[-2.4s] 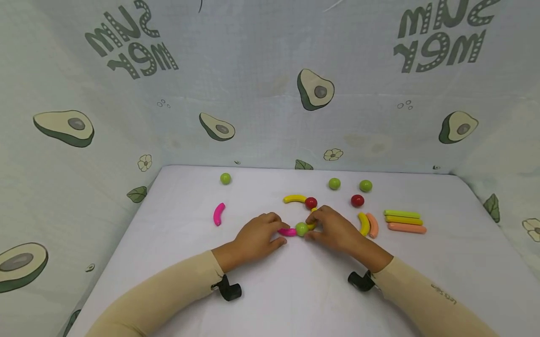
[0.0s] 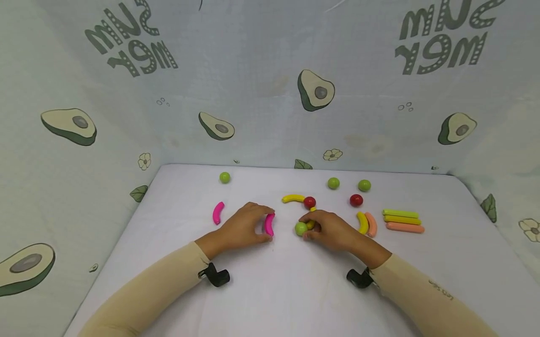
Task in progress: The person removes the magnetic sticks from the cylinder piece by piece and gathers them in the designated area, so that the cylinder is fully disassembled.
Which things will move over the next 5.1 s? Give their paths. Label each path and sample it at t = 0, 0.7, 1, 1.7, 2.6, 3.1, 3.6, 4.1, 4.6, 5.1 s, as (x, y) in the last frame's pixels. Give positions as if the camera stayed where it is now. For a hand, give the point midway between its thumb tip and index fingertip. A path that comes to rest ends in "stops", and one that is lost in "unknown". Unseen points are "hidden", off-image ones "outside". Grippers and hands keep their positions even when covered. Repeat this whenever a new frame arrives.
pink curved magnetic stick: (269, 225) (247, 215) (239, 215) (219, 209) (209, 212) stops
left hand: (282, 227) (260, 218) (251, 217) (231, 211) (220, 215) (221, 216) (242, 209) (280, 232) (304, 233) (313, 234)
right hand: (312, 231) (313, 231) (313, 230) (313, 231) (313, 231) (313, 231) (314, 231) (322, 225) (320, 227) (319, 228)

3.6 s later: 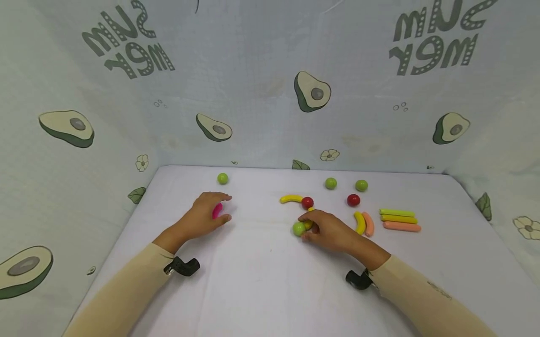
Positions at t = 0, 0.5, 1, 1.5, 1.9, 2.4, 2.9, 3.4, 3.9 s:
left hand: (239, 210) (277, 233) (301, 233) (310, 234) (309, 233) (301, 212) (299, 205) (300, 207) (299, 211)
right hand: (311, 231) (319, 225) (317, 227) (316, 228) (316, 228) (316, 229) (316, 225) (313, 218) (312, 218)

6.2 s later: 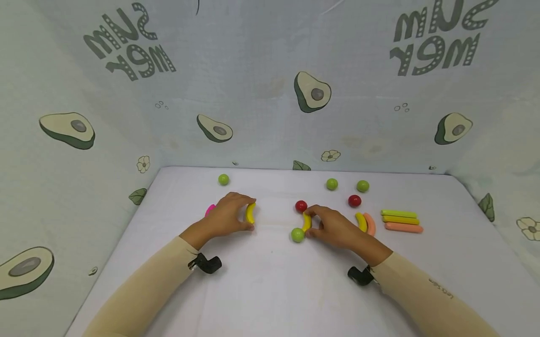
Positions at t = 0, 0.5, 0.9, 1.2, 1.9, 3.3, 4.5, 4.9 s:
yellow curved magnetic stick: (251, 213) (222, 209) (210, 209) (204, 209) (200, 214) stops
left hand: (264, 216) (235, 212) (222, 211) (216, 211) (213, 218) (281, 237) (306, 207) (306, 207)

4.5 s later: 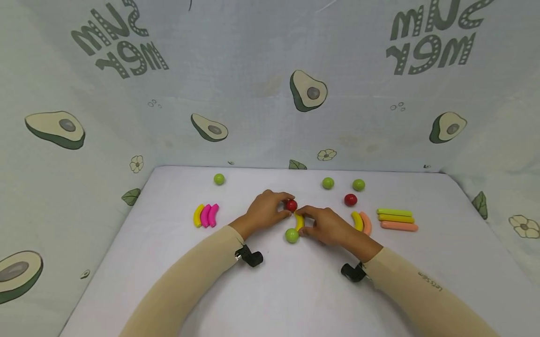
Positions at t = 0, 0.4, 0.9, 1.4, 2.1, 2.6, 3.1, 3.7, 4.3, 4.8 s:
red magnetic ball: (291, 206) (291, 205) (284, 197) (268, 184) (240, 171) (221, 167) (209, 171) (205, 177) (207, 180) (208, 180)
left hand: (302, 207) (302, 207) (294, 199) (278, 185) (249, 171) (230, 168) (215, 171) (212, 179) stops

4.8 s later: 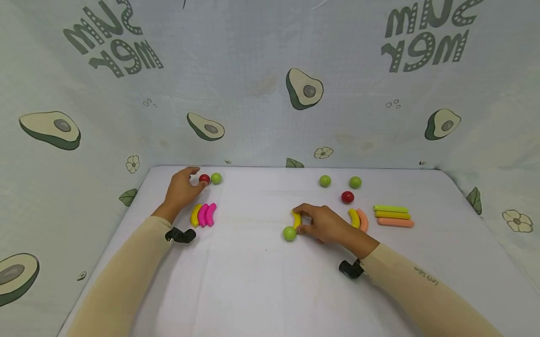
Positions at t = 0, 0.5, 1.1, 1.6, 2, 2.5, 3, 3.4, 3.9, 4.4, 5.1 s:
green magnetic ball: (289, 234) (289, 234) (289, 234) (289, 234) (289, 234) (289, 234) (289, 234) (290, 234) (283, 225) (270, 208) (252, 191)
left hand: (210, 176) (231, 179) (266, 207) (282, 223) (291, 230) (299, 236) (299, 236) (298, 237) (292, 227) (279, 210) (260, 192)

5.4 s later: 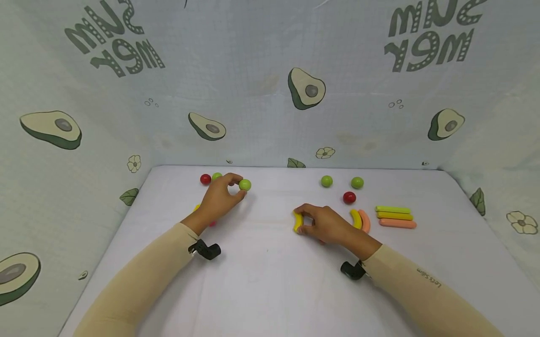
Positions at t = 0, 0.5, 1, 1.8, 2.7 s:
green magnetic ball: (245, 185) (229, 177) (211, 174) (193, 174) (194, 179)
left hand: (253, 187) (236, 180) (218, 176) (198, 175) (200, 180)

